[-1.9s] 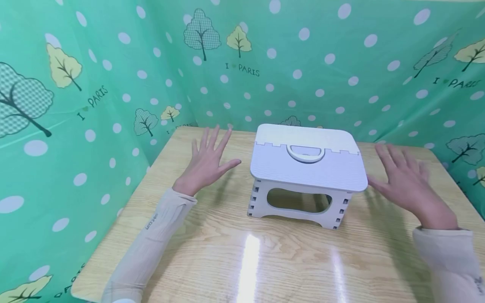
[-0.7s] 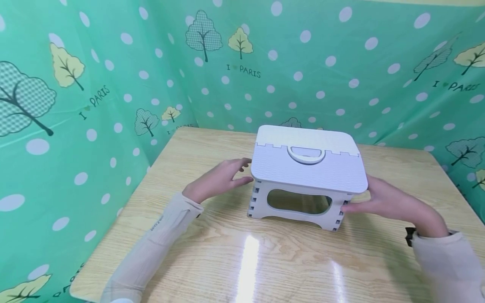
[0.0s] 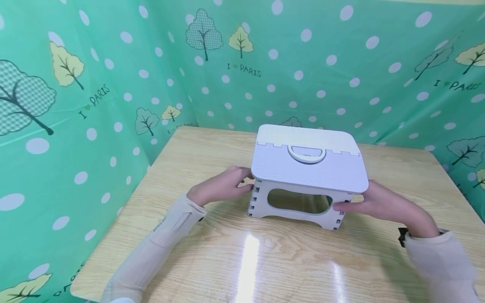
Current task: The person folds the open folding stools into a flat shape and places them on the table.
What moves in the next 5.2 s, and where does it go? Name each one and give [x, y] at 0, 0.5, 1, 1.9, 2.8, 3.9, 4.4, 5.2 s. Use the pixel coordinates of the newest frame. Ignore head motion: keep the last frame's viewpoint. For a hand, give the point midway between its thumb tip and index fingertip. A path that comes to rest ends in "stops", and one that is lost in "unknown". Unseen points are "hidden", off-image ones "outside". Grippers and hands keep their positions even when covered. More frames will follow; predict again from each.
left hand: [254, 181] [255, 192] [260, 198] [261, 199] [262, 201] stops

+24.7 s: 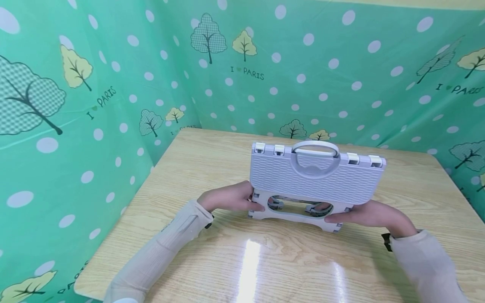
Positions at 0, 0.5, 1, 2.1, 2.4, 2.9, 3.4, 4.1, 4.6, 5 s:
left hand: [269, 197] [266, 202] [266, 202] [266, 203] [266, 202] [267, 202] [256, 203] [263, 195] stops
right hand: [322, 206] [323, 205] [323, 204] [324, 203] [324, 201] [324, 201] [340, 202] [338, 198] stops

